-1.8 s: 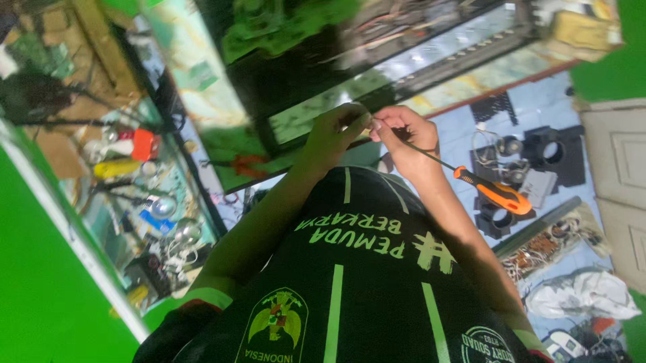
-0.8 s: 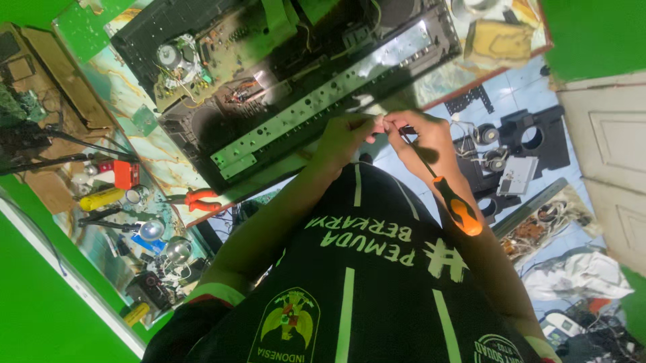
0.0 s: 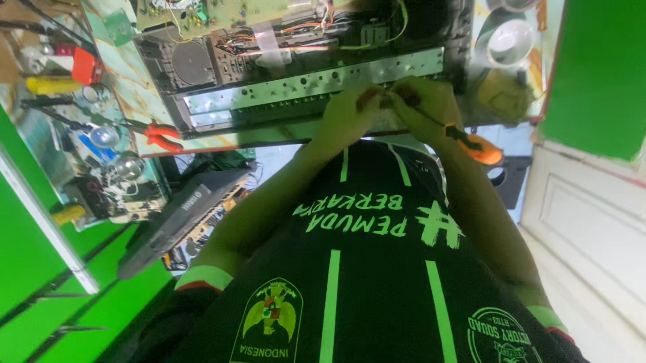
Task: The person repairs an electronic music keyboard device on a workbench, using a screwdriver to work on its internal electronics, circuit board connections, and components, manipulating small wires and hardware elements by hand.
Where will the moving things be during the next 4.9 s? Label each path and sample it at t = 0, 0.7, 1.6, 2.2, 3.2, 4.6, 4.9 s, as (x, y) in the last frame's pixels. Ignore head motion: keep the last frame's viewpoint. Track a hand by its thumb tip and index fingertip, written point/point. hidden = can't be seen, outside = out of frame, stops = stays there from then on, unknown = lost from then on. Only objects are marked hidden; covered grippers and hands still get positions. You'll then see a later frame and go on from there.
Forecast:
long screwdriver with orange and black handle: (459, 137) (453, 17) (451, 13) (415, 12) (402, 34) (486, 45) (511, 49)
left hand: (383, 107)/(379, 91) (407, 121)/(412, 110) (408, 117)/(412, 107) (389, 106)/(395, 103) (382, 104)/(386, 98) (390, 109)/(401, 100) (387, 98)/(387, 102)
right hand: (393, 97)/(392, 88) (418, 80)/(418, 76) (412, 73)/(411, 76) (415, 87)/(413, 77) (400, 79)/(403, 77) (403, 89)/(407, 82) (416, 83)/(420, 78)

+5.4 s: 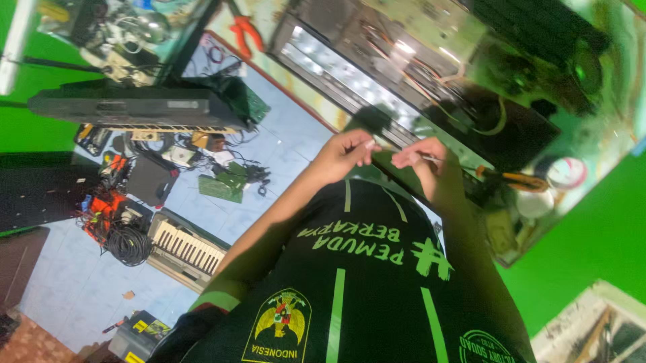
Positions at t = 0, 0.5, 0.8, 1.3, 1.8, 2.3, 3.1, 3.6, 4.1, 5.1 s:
long screwdriver with orange and black handle: (491, 175) (370, 184) (358, 168) (376, 127) (322, 136) (273, 150) (278, 157) (266, 183) (268, 190) (273, 184)
left hand: (370, 144)/(375, 151) (262, 131)/(271, 137) (249, 117)/(254, 123) (260, 79)/(261, 82) (254, 45)/(260, 31) (263, 29)/(265, 17) (265, 33)/(272, 30) (256, 21)/(272, 20) (254, 28)/(268, 29) (258, 23)/(271, 26)
right hand: (413, 155)/(408, 152) (305, 147)/(297, 142) (284, 131)/(278, 130) (291, 95)/(286, 89) (276, 62)/(279, 54) (262, 65)/(263, 44) (256, 63)/(263, 64) (253, 71)/(261, 63) (255, 78)/(262, 70) (262, 76)/(266, 67)

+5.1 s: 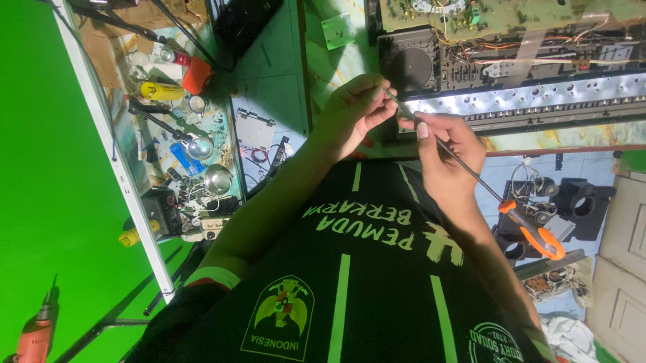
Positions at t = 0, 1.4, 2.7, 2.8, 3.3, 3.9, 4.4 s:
long screwdriver with orange and black handle: (517, 217) (563, 158) (573, 182) (585, 195) outside outside outside
left hand: (374, 92)/(384, 87) (377, 112)/(386, 100) (375, 96)/(384, 71) (370, 81)/(378, 69) (424, 94)/(431, 85) (460, 109)/(467, 101) (501, 108)/(508, 86)
right hand: (421, 128)/(419, 118) (409, 117)/(411, 114) (434, 121)/(440, 116) (446, 126)/(454, 120) (533, 144)/(543, 145) (589, 152)/(601, 153) (604, 132)/(618, 129)

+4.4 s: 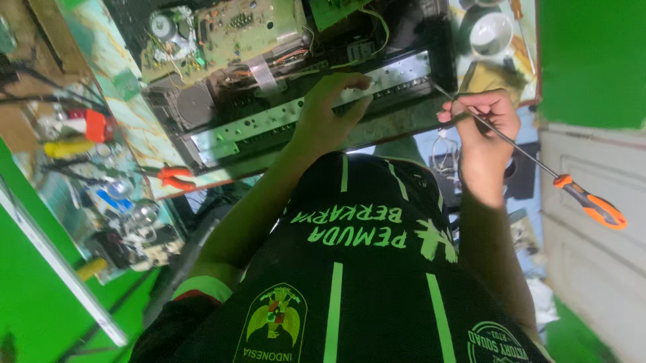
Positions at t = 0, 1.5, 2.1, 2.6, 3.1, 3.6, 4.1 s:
long screwdriver with orange and black handle: (573, 190) (480, 98) (482, 103) (480, 102) (479, 95) (461, 74) (423, 67)
left hand: (366, 100)/(365, 80) (374, 81)/(364, 57) (374, 83)/(365, 74) (369, 81)/(370, 76) (373, 85)/(373, 80) stops
right hand: (456, 107)/(465, 103) (393, 83)/(397, 78) (395, 86)/(398, 80) (393, 86)/(398, 81) (393, 84)/(395, 80) (390, 82)/(393, 79) (385, 83)/(388, 82)

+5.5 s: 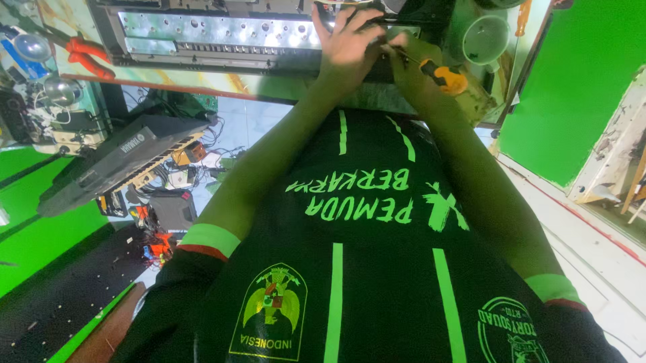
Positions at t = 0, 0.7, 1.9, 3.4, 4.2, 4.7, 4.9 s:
long screwdriver with orange and black handle: (432, 70) (470, 56) (468, 59) (492, 73) (458, 82) (443, 82) (433, 76)
left hand: (384, 36)/(382, 31) (384, 43)/(382, 34) (386, 44)/(383, 31) (384, 36)/(387, 35) (388, 36)/(385, 34) (372, 53)/(380, 30) (404, 85)/(412, 55)
right hand: (385, 49)/(389, 48) (399, 46)/(401, 43) (396, 47)/(400, 45) (399, 46)/(405, 44) (392, 44)/(396, 43) (394, 46)/(393, 44) (390, 50)/(386, 44)

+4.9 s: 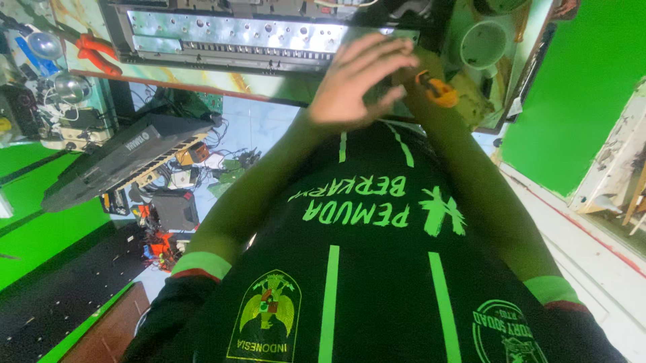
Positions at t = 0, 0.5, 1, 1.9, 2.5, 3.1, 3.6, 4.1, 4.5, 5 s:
long screwdriver with orange and black handle: (428, 84) (409, 103) (408, 91) (401, 44) (404, 53) (408, 61) (406, 59) (402, 64) (416, 52) (404, 53)
left hand: (398, 93)/(406, 64) (404, 113)/(421, 81) (402, 92)/(409, 74) (391, 61)/(403, 32) (395, 67)/(411, 36) (398, 70)/(406, 51) (402, 66)/(405, 40) (400, 72)/(402, 58) (404, 66)/(413, 51) (397, 60)/(407, 37)
right hand: (386, 58)/(382, 52) (399, 71)/(392, 51) (405, 98)/(407, 71) (389, 49)/(410, 30) (394, 65)/(408, 39) (395, 69)/(410, 45) (403, 65)/(412, 44) (412, 69)/(405, 51) (409, 71)/(415, 32) (394, 64)/(397, 39)

